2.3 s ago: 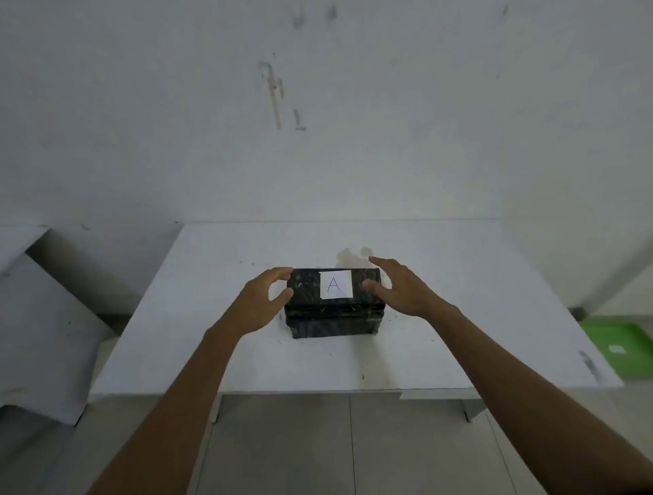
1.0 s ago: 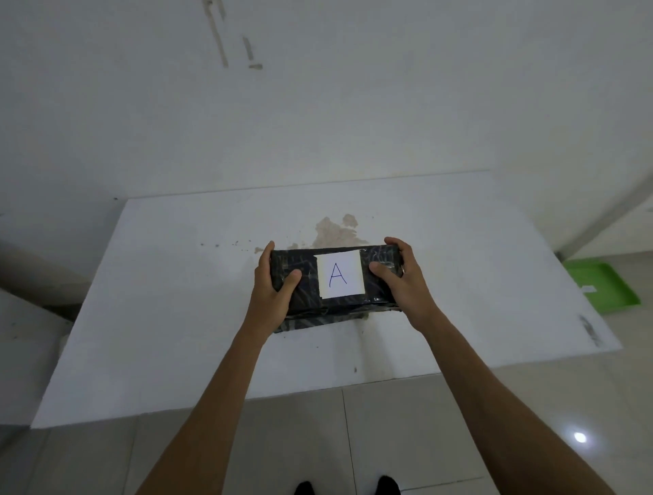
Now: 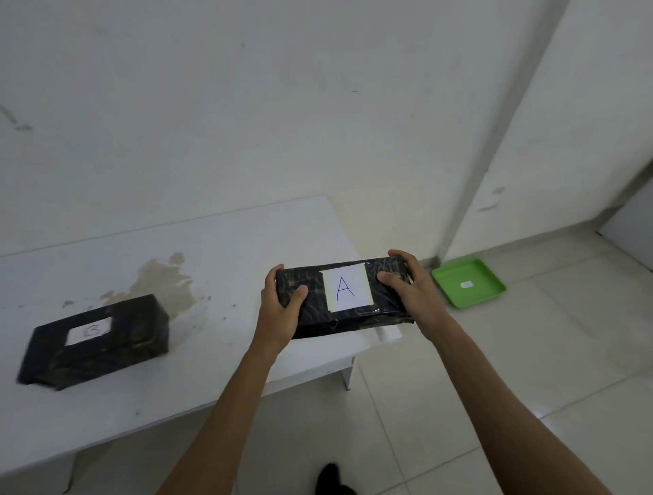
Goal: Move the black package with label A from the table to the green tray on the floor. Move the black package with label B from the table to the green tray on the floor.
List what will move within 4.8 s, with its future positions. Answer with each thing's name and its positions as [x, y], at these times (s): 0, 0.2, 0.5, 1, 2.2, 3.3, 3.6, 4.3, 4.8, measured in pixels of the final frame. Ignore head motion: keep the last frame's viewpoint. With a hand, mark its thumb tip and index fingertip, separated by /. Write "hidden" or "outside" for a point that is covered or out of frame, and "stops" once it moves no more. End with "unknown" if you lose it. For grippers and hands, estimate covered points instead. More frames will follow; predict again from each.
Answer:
black package labeled A: [345, 294] [382, 262] [411, 218] [418, 192] [374, 296] [378, 291] stops
left hand: [302, 284]/[284, 265] [345, 253]/[326, 237] [379, 213]/[360, 202] [395, 188]/[373, 182] [364, 303]/[351, 295] [381, 222]/[373, 216] [374, 213]/[360, 207] [217, 358]/[194, 347] [61, 385]/[43, 377]
right hand: [379, 274]/[386, 254] [413, 244]/[417, 228] [435, 201]/[438, 189] [442, 184]/[441, 175] [389, 296]/[389, 285] [402, 218]/[394, 209] [390, 209]/[377, 198] [278, 300]/[264, 278] [154, 326]/[157, 299]

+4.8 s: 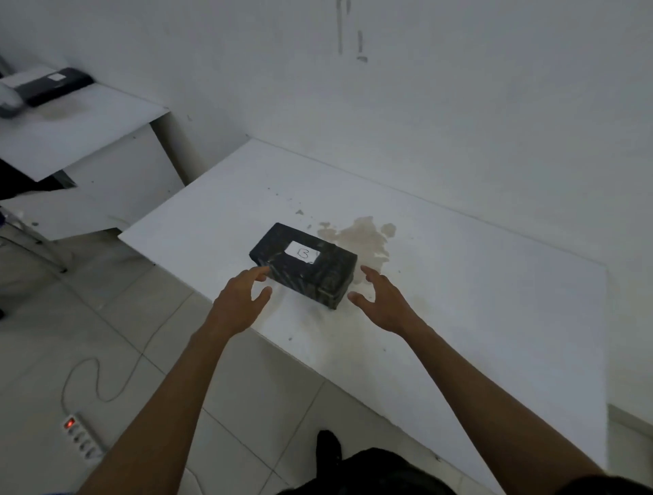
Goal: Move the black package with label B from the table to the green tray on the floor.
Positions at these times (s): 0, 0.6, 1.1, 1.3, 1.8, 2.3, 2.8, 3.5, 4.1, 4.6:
black package labeled B: [303, 263] [308, 262] [314, 260] [333, 266] [462, 366] outside outside outside outside outside
left hand: [271, 289]/[265, 271] [285, 248]/[280, 219] [290, 243]/[291, 212] [313, 236]/[319, 210] [446, 319]/[457, 286] outside outside outside outside outside
right hand: [348, 293]/[362, 266] [321, 262]/[361, 254] [333, 260]/[365, 254] [360, 270]/[392, 265] [519, 399]/[555, 398] outside outside outside outside outside

